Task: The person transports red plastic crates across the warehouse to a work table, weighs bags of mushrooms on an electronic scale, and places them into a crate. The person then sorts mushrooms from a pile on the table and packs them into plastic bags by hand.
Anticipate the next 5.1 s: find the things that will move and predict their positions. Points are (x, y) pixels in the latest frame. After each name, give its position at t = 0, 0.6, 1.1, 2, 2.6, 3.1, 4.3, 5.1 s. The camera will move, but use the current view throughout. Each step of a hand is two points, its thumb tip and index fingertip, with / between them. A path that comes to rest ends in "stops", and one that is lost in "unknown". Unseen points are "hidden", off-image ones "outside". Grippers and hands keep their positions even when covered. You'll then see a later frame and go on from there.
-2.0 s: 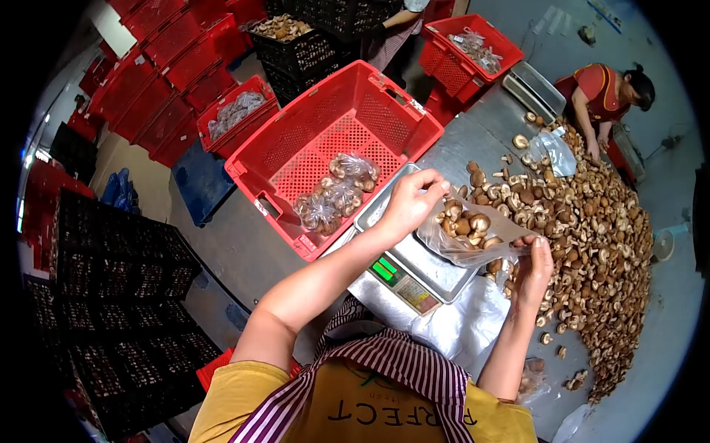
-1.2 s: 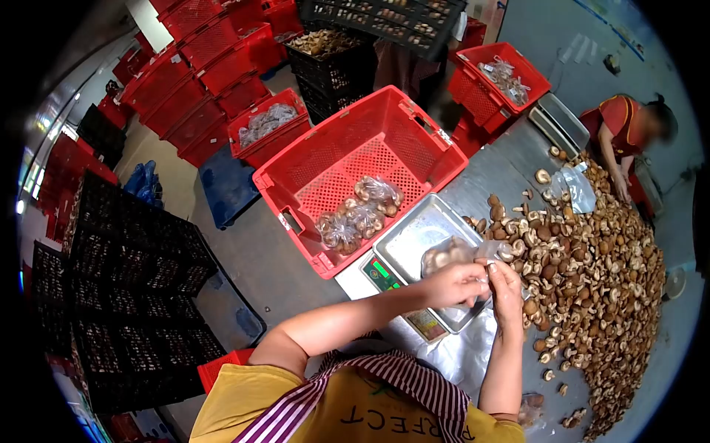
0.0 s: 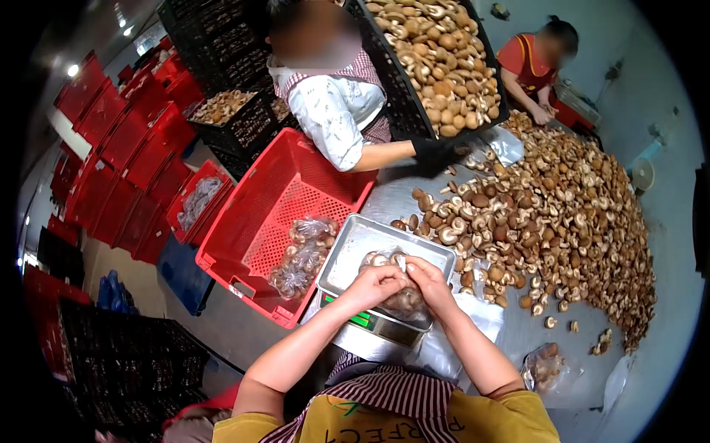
clear plastic bag of mushrooms: (394, 284) (399, 273) (388, 272) (309, 237) (318, 196) (319, 224) (319, 226) hidden
left hand: (401, 281)/(403, 283) (374, 245)/(373, 228) (376, 247)/(366, 224) (300, 207)/(301, 202) (320, 231)/(320, 219) (317, 238)/(322, 231) (290, 237)/(287, 234) (440, 340)/(448, 327)
right hand: (411, 267)/(400, 262) (400, 302)/(402, 300) (404, 297)/(405, 295) (324, 219)/(322, 204) (329, 177)/(328, 175) (329, 212)/(321, 204) (328, 255)/(333, 250) (545, 368)/(548, 366)

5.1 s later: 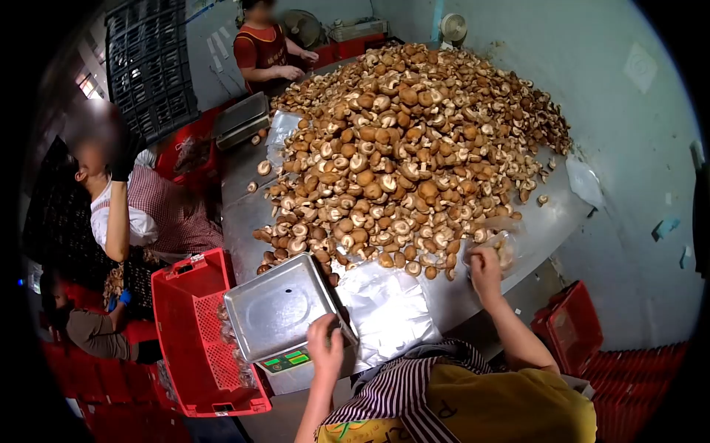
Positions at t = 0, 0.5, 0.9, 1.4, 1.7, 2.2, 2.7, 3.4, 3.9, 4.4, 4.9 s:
clear plastic bag of mushrooms: (491, 253) (486, 253) (489, 246) (493, 247) (488, 247) (454, 275) (267, 310) (261, 309) stops
left hand: (335, 332)/(330, 318) (407, 301)/(408, 279) (396, 304)/(392, 291) (396, 302)/(392, 291) (395, 302)/(391, 293) (436, 293)/(417, 259) (253, 300)/(251, 295) (329, 301)/(316, 284) (417, 294)/(419, 284) (432, 266)/(434, 264) (420, 258)/(427, 261)
right hand: (473, 259)/(472, 255) (499, 242)/(504, 233) (515, 225)/(516, 219) (518, 226)/(517, 225) (516, 223)/(515, 225) (462, 247)/(461, 244) (267, 305)/(260, 302) (456, 253)/(452, 251) (471, 218)/(472, 213) (456, 235)/(455, 222) (471, 190)/(473, 174)

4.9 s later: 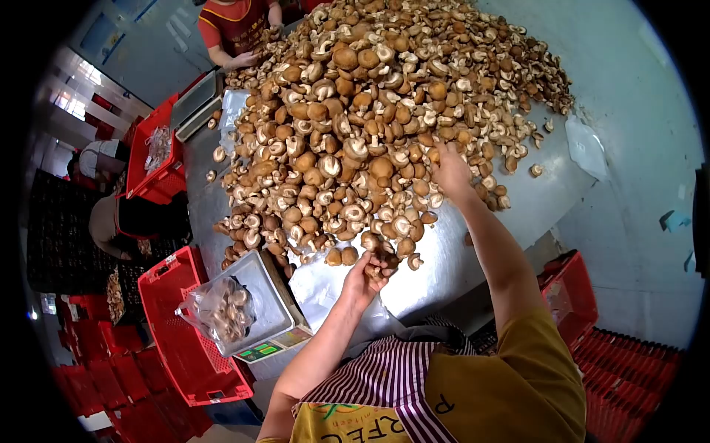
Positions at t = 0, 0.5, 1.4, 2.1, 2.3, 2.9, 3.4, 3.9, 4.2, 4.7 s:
handful of brown mushrooms: (380, 264) (375, 260) (368, 295) (365, 255) (365, 256) (361, 303) (330, 294) (340, 299) (349, 307) (367, 294)
dark brown mushroom: (468, 239) (468, 239) (468, 239) (468, 239) (468, 239) (468, 239) (468, 239) (468, 239) (475, 226) hidden
left hand: (369, 255)/(377, 258) (361, 246)/(381, 245) (343, 275)/(376, 282) (350, 241)/(366, 235) (355, 246)/(364, 239) (354, 288)/(359, 269) (310, 273)/(322, 257) (311, 278)/(344, 283) (322, 284)/(357, 291) (343, 271)/(377, 276)
right hand: (436, 166)/(438, 146) (386, 265)/(385, 245) (386, 184)/(389, 172) (377, 237)/(373, 232) (378, 237)/(374, 233) (371, 284)/(373, 279) (350, 276)/(349, 268) (377, 208)/(376, 200) (459, 238)/(467, 224) (395, 161)/(406, 136)

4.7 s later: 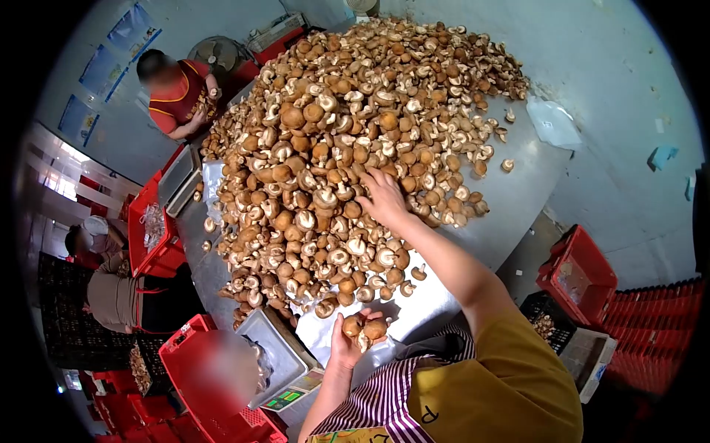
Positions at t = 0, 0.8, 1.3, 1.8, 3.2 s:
handful of brown mushrooms: (364, 329) (342, 329) (350, 328) (352, 312) (344, 317)
left hand: (337, 313)/(369, 311) (320, 316)/(344, 311) (327, 310)/(358, 305) (329, 293)/(356, 285) (319, 303)/(346, 294)
right hand: (360, 201)/(364, 176) (394, 169)/(394, 164) (394, 163)/(394, 162) (336, 250)/(333, 238) (344, 162)/(343, 159)

